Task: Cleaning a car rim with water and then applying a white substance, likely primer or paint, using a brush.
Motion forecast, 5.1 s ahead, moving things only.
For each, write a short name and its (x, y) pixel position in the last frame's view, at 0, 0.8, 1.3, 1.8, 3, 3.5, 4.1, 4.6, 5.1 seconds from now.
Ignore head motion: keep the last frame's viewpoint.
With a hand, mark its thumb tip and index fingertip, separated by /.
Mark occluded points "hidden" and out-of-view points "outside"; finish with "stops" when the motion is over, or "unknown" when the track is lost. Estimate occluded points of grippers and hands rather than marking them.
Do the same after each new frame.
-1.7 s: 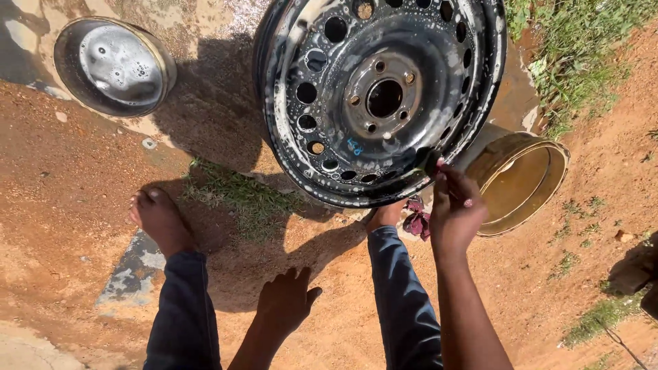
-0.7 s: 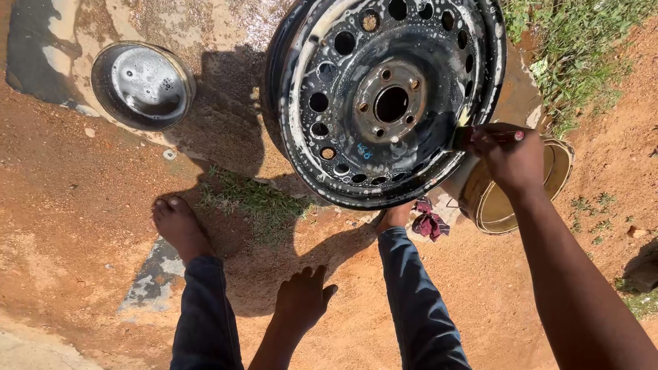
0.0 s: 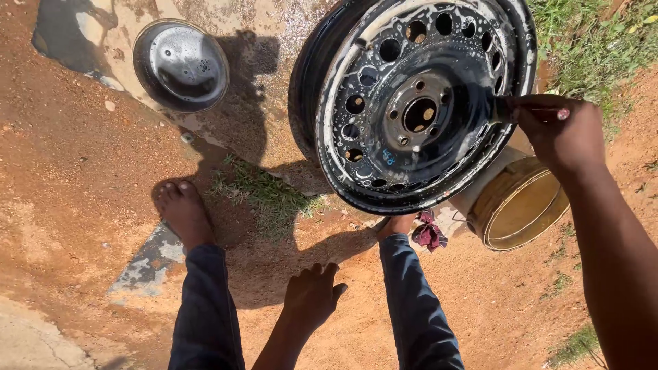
red-handled paintbrush: (516, 109) (454, 79) (405, 94) (400, 127) (515, 93) (502, 118) (481, 163) (530, 134) (479, 165)
right hand: (521, 115)/(520, 103) (453, 99)/(449, 88) (431, 120)/(426, 108) (406, 149)/(406, 145) (522, 103)/(520, 93) (512, 111)/(506, 105) (477, 176)/(474, 170) (516, 154)/(517, 148) (467, 181)/(466, 178)

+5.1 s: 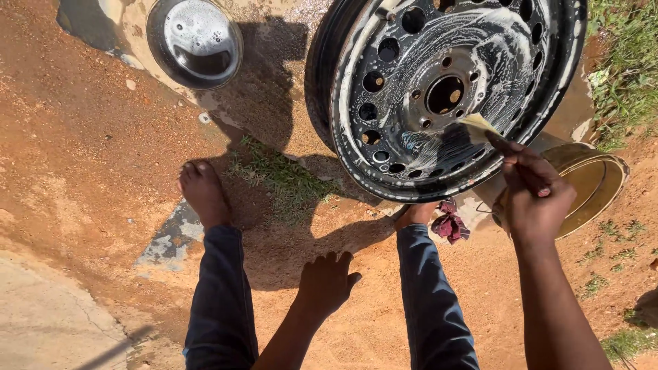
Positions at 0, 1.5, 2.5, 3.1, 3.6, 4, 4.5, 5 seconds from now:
red-handled paintbrush: (506, 150) (210, 46) (323, 150) (436, 143) (458, 80) (461, 150) (539, 106) (514, 105)
right hand: (492, 168)/(491, 164) (203, 44)/(199, 30) (360, 166)/(356, 149) (468, 151)/(460, 146) (495, 90)/(484, 84) (485, 143)/(481, 141) (537, 116)/(532, 102) (512, 130)/(513, 119)

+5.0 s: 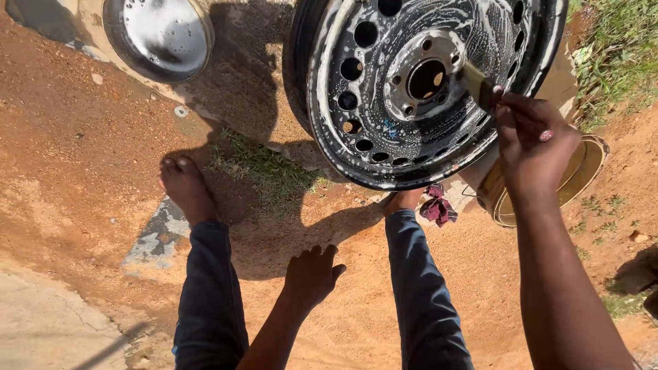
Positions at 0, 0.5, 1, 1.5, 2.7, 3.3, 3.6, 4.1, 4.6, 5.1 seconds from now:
red-handled paintbrush: (496, 99) (461, 81) (419, 150) (506, 75) (462, 119) (435, 126) (443, 142) (487, 119) (507, 86) (417, 122)
left hand: (345, 276)/(332, 256) (345, 274)/(332, 255) (346, 271)/(334, 253) (348, 274)/(335, 256) (349, 275)/(335, 256) (350, 274)/(336, 258) (351, 273)/(337, 257) (352, 273)/(337, 255) (328, 251)/(316, 230) (335, 58)/(325, 33)
right hand: (494, 124)/(495, 113) (470, 98)/(472, 86) (425, 165)/(412, 145) (507, 82)/(513, 76) (464, 133)/(463, 121) (447, 138)/(446, 126) (451, 148)/(449, 137) (498, 125)/(494, 116) (495, 103)/(496, 96) (412, 142)/(405, 133)

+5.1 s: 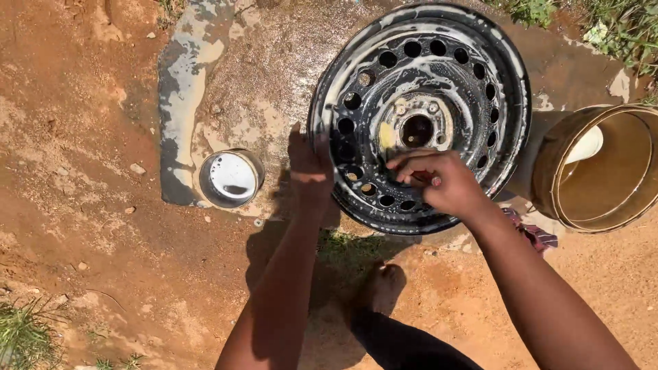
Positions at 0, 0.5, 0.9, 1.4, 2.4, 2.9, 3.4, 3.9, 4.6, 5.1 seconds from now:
red-handled paintbrush: (404, 162) (431, 130) (440, 116) (447, 125) (460, 118) (409, 116) (449, 91) (521, 61) (445, 61) (476, 52)
left hand: (324, 145)/(313, 133) (317, 142)/(308, 129) (318, 140)/(303, 127) (323, 135)/(307, 123) (323, 135)/(307, 123) (324, 137)/(310, 124) (317, 139)/(308, 124) (315, 143)/(304, 125) stops
right hand: (409, 179)/(397, 175) (441, 132)/(440, 123) (447, 120)/(440, 111) (454, 115)/(459, 114) (464, 112)/(471, 113) (414, 124)/(413, 119) (443, 99)/(447, 93) (511, 55)/(515, 53) (445, 66)/(443, 62) (471, 45)/(468, 41)

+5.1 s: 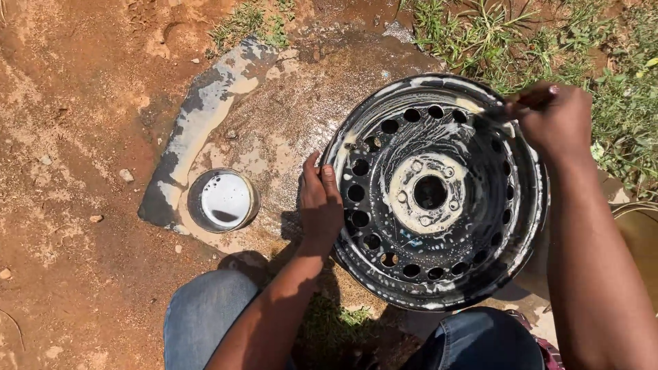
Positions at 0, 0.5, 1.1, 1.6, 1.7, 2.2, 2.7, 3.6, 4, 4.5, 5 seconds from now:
red-handled paintbrush: (506, 110) (540, 189) (510, 260) (482, 258) (494, 262) (448, 271) (386, 235) (365, 173) (380, 149) (378, 152) (377, 181)
left hand: (326, 165)/(317, 153) (331, 160)/(318, 149) (334, 161)/(322, 149) (336, 159)/(325, 147) (336, 159)/(325, 147) (334, 159)/(327, 148) (328, 160)/(324, 146) (323, 159)/(319, 147) (321, 162)/(315, 149) (315, 161)/(321, 149) (305, 163)/(315, 158)
right hand: (501, 104)/(499, 99) (533, 171)/(544, 177) (512, 237)/(522, 249) (465, 252)/(478, 259) (477, 250)/(489, 259) (430, 258)/(449, 262) (391, 233)/(384, 223) (356, 177)/(363, 184) (372, 161)/(372, 167) (369, 166)/(367, 170) (370, 203)/(362, 197)

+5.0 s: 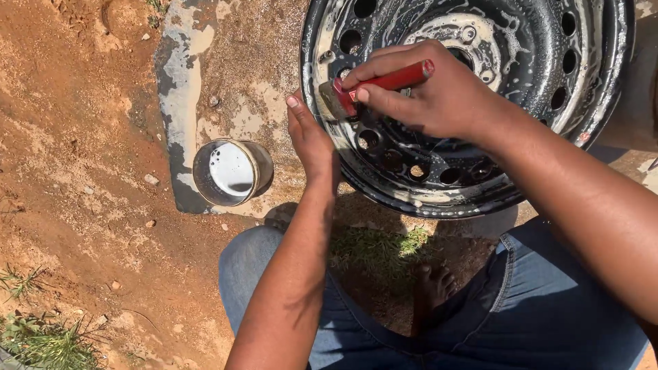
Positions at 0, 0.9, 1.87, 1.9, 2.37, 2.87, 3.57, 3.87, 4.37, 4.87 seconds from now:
red-handled paintbrush: (362, 90) (393, 160) (411, 144) (414, 161) (407, 139) (423, 53) outside outside (393, 14) (413, 128)
left hand: (289, 104)/(306, 93) (290, 98)/(297, 87) (290, 96)/(298, 86) (291, 95)/(298, 85) (288, 99)/(307, 84) (295, 94)/(301, 84) (296, 94)/(313, 89) (295, 95)/(297, 89) (293, 102)/(319, 89) (296, 89)/(312, 76)
right hand: (359, 121)/(356, 117) (369, 160)/(379, 164) (421, 156)/(408, 149) (420, 167)/(413, 164) (400, 135)/(392, 131) unknown

